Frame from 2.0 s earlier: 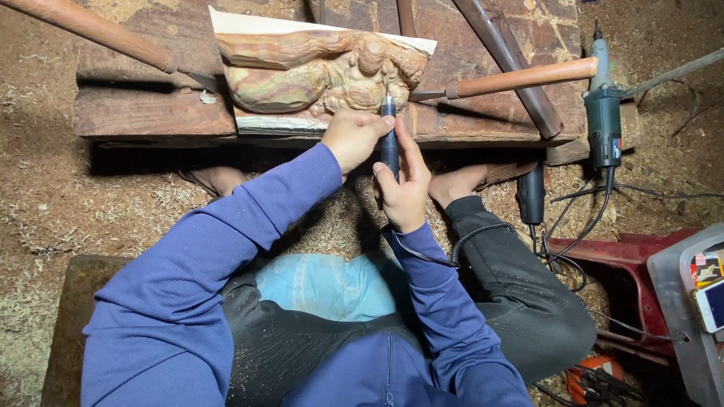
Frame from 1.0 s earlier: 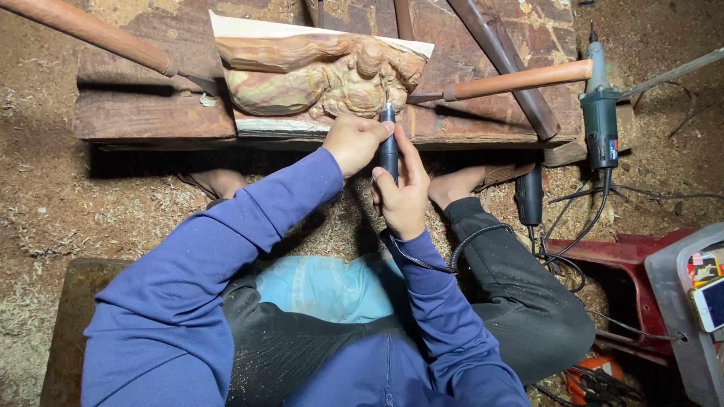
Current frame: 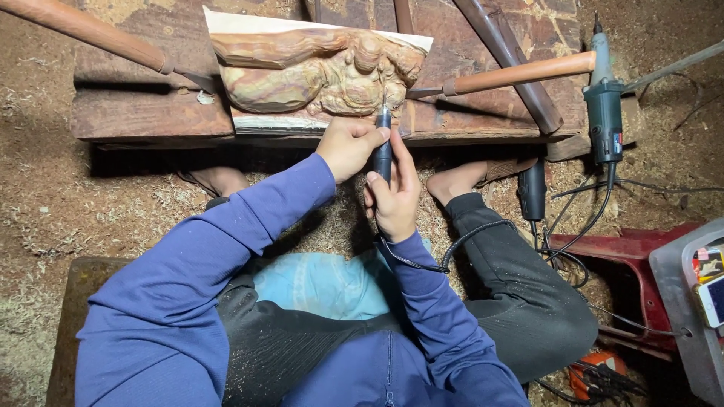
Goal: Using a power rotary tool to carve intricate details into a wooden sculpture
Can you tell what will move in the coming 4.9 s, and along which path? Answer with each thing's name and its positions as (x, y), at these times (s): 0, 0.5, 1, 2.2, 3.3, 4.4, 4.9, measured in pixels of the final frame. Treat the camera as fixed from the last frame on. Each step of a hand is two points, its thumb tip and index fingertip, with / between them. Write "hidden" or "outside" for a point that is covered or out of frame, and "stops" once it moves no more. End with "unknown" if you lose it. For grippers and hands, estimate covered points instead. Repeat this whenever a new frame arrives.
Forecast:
black pen-style rotary carving tool: (382, 154) (382, 147) (372, 169) (372, 161) (374, 161) (375, 164) (363, 155)
left hand: (384, 137)/(384, 142) (385, 127)/(385, 131) (374, 153)/(374, 158) (372, 145)/(374, 151) (368, 145)/(369, 152) (371, 150)/(378, 147) (362, 136)/(363, 140)
right hand: (372, 174)/(399, 131) (371, 167)/(396, 120) (361, 186)/(387, 150) (361, 177)/(380, 143) (366, 175)/(380, 141) (366, 182)/(385, 148) (352, 176)/(367, 132)

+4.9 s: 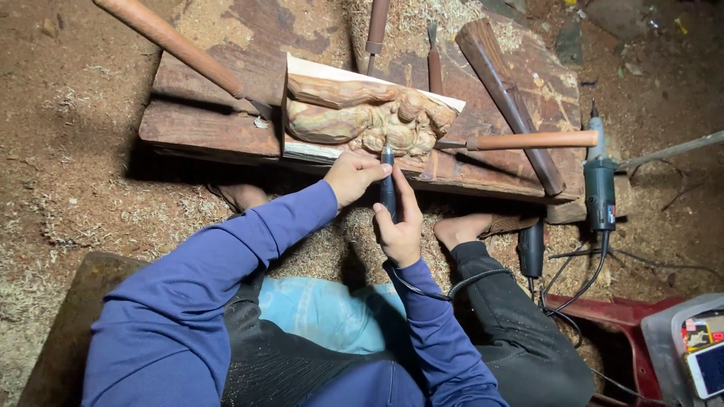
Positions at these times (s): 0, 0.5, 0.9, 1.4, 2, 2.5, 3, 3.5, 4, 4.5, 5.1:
black pen-style rotary carving tool: (388, 188) (389, 183) (391, 182) (401, 183) (397, 186) (393, 186) (389, 187) (391, 191) (395, 189) (398, 189) (411, 185)
left hand: (389, 171)/(389, 174) (391, 166)/(390, 168) (397, 162)/(395, 164) (406, 161)/(404, 164) (398, 167)/(395, 172) (393, 172)/(391, 180) (389, 173)/(384, 183) (397, 177)/(397, 181) (395, 176)/(398, 179) (397, 173)/(399, 179) (410, 166)/(412, 169)
right hand: (375, 205)/(396, 168) (376, 201)/(396, 163) (378, 199)/(401, 159) (390, 201)/(415, 159) (385, 206)/(406, 166) (381, 204)/(404, 168) (377, 205)/(399, 171) (379, 205)/(404, 175) (383, 203)/(407, 173) (387, 202)/(410, 170) (399, 203)/(420, 165)

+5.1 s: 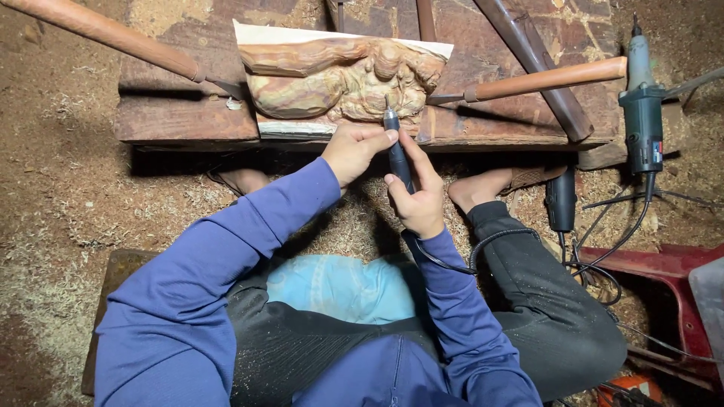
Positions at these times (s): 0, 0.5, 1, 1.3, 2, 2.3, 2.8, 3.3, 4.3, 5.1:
black pen-style rotary carving tool: (397, 156) (403, 152) (408, 168) (411, 155) (410, 153) (411, 154) (413, 154) (413, 156) (407, 163) (407, 166)
left hand: (395, 135)/(398, 137) (405, 129)/(406, 130) (409, 154)/(411, 152) (413, 138)/(415, 139) (411, 135)/(413, 137) (413, 136)/(414, 139) (415, 134)/(415, 137) (416, 140)/(417, 142) (408, 151)/(408, 153) (411, 155)/(413, 156)
right hand: (387, 177)/(402, 133) (394, 172)/(411, 125) (398, 184)/(424, 145) (400, 174)/(422, 131) (399, 174)/(420, 129) (402, 174)/(421, 129) (405, 175)/(423, 129) (404, 176)/(426, 134) (398, 182)/(419, 140) (395, 184)/(422, 146)

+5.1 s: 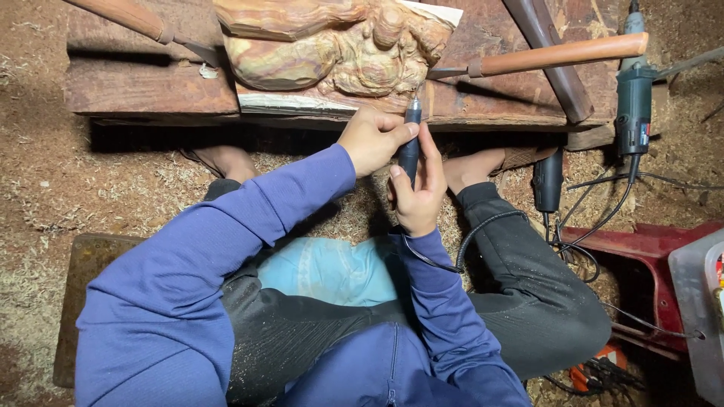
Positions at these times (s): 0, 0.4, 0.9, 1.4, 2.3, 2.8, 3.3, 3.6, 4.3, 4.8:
black pen-style rotary carving tool: (409, 146) (402, 143) (402, 143) (400, 141) (398, 144) (393, 137) stops
left hand: (414, 134)/(415, 135) (403, 130)/(404, 135) (403, 131)/(402, 135) (402, 129)/(400, 133) (401, 125)/(400, 133) (398, 121)/(396, 130) stops
right hand: (396, 165)/(428, 125) (391, 166)/(416, 127) (390, 163)/(415, 124) (385, 163)/(413, 123) (388, 162)/(421, 122) (380, 159)/(412, 117) stops

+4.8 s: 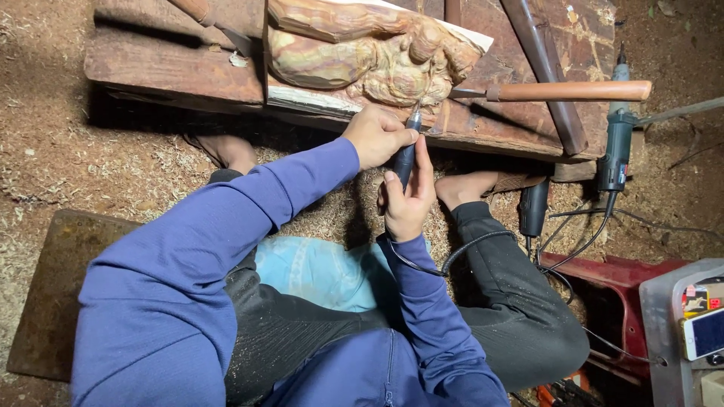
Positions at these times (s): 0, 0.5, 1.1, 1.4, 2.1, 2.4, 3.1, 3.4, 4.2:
black pen-style rotary carving tool: (405, 154) (403, 155) (404, 153) (404, 152) (406, 155) (404, 155) (405, 154) (406, 153) (567, 93)
left hand: (412, 141)/(406, 147) (412, 140)/(405, 148) (410, 140)/(405, 146) (411, 139)/(405, 146) (412, 141)/(407, 148) (409, 140)/(404, 147) (410, 139)/(405, 146) (410, 138)/(404, 146) (248, 206)/(273, 187)
right hand: (391, 173)/(427, 138) (389, 172)/(425, 140) (389, 173)/(423, 141) (390, 171)/(425, 139) (388, 173)/(422, 142) (391, 172)/(427, 139) (387, 173)/(421, 142) (389, 172)/(422, 141) (542, 124)/(597, 60)

